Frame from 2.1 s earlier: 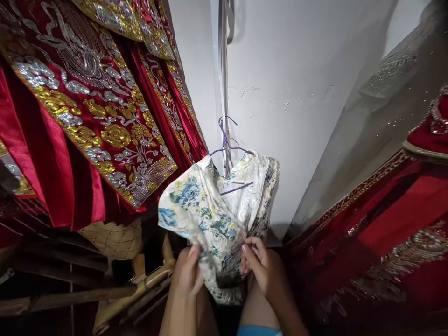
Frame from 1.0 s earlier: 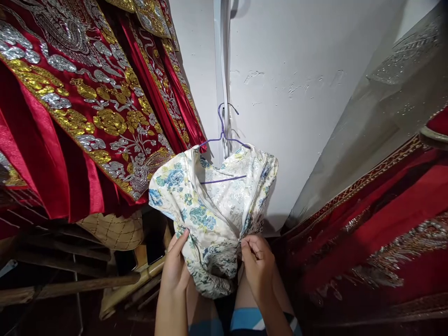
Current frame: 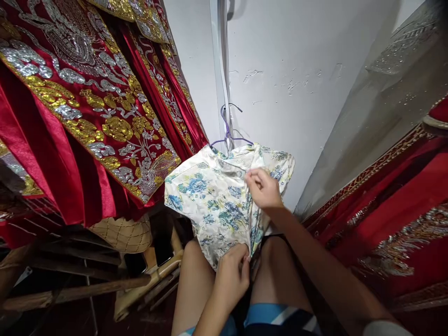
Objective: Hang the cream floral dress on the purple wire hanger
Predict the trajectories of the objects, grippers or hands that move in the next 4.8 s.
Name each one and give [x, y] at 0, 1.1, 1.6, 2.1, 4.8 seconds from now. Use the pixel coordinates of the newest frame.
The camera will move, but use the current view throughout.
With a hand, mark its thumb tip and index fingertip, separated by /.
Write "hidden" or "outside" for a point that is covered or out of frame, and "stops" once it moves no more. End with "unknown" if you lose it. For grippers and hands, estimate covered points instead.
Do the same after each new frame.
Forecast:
cream floral dress: [226, 203] [231, 187] [249, 211] [247, 243] [240, 189]
purple wire hanger: [228, 139] [228, 139] [228, 139] [228, 139] [208, 142]
right hand: [245, 179]/[244, 184] [240, 201]/[241, 206] [241, 209]/[244, 217] [244, 216]/[248, 225] [288, 134]/[279, 132]

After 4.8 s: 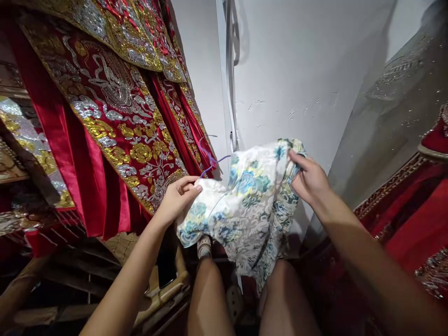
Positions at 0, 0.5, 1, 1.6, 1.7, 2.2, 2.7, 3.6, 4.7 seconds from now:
cream floral dress: [246, 207] [196, 281] [232, 216] [234, 222] [233, 220] [235, 221] [233, 221] [238, 216] [246, 220]
purple wire hanger: [217, 162] [180, 235] [255, 158] [241, 165] stops
left hand: [203, 186]/[201, 183] [198, 185]/[207, 202] unknown
right hand: [290, 156]/[283, 154] [237, 240]/[225, 199] [277, 190]/[279, 165] [257, 253]/[257, 245] [247, 264]/[247, 258] [254, 262]/[253, 267] [255, 262]/[254, 266] [255, 270]/[256, 279] [242, 189]/[246, 194]

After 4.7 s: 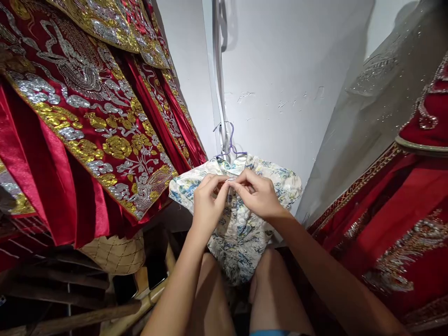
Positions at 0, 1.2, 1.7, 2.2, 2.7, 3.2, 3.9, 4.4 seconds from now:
cream floral dress: [237, 217] [231, 212] [238, 217] [235, 214] [230, 269] [245, 281] [234, 257] [237, 231]
right hand: [232, 185]/[236, 190] [219, 250]/[226, 254] [251, 231]/[257, 240] [234, 231]/[238, 241] [241, 249]/[251, 263] unknown

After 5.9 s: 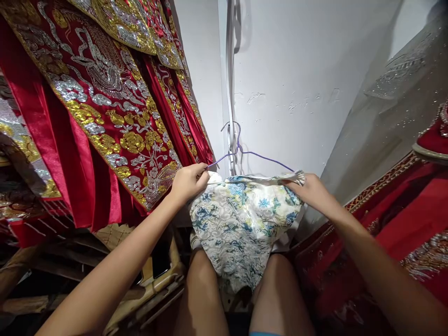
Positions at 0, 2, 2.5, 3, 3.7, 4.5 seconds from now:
cream floral dress: [242, 224] [185, 243] [229, 227] [226, 221] [222, 222] [236, 212]
purple wire hanger: [242, 161] hidden hidden [227, 156] stops
right hand: [283, 185]/[283, 180] [261, 253]/[247, 212] [273, 253]/[258, 232] [244, 247]/[247, 237] [251, 244]/[249, 250] [249, 253]/[248, 263]

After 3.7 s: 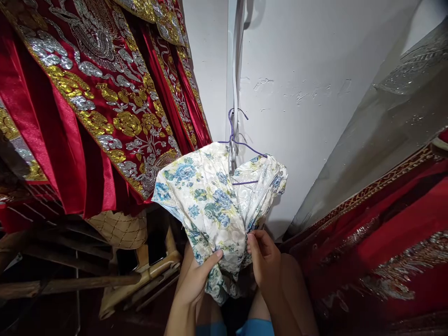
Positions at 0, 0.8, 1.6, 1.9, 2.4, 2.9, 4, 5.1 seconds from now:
cream floral dress: [221, 213] [236, 203] [225, 200] [227, 202] [238, 209] [239, 209] [241, 201] [239, 258]
left hand: [220, 248]/[207, 229] [237, 247]/[233, 238] [241, 251]/[236, 248] [234, 250]/[236, 251] [235, 177]/[243, 160] [235, 155]/[237, 160] [184, 186]/[184, 186] [236, 233]/[229, 253]
right hand: [250, 235]/[247, 241] [249, 244]/[247, 253] [243, 152]/[245, 160] [242, 152]/[244, 159] [252, 163]/[249, 166] [244, 166]/[239, 167] [242, 208]/[243, 215] [237, 233]/[240, 235]

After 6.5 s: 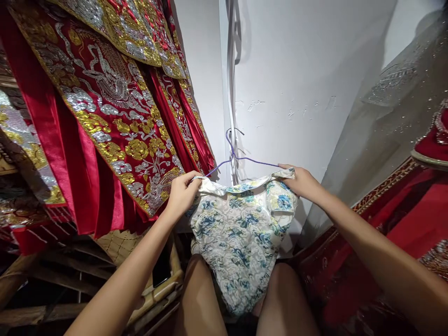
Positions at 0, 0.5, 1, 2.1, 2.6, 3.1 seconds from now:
cream floral dress: [239, 231] [248, 213] [233, 224] [218, 221] [238, 232] [232, 219]
purple wire hanger: [235, 165] [234, 155] [230, 162] [245, 181] [238, 166] [238, 166]
right hand: [280, 178]/[276, 167] [292, 168]/[285, 172] [296, 177]/[276, 180] [272, 209]/[279, 186] [266, 220]/[264, 210] [246, 261]/[248, 262]

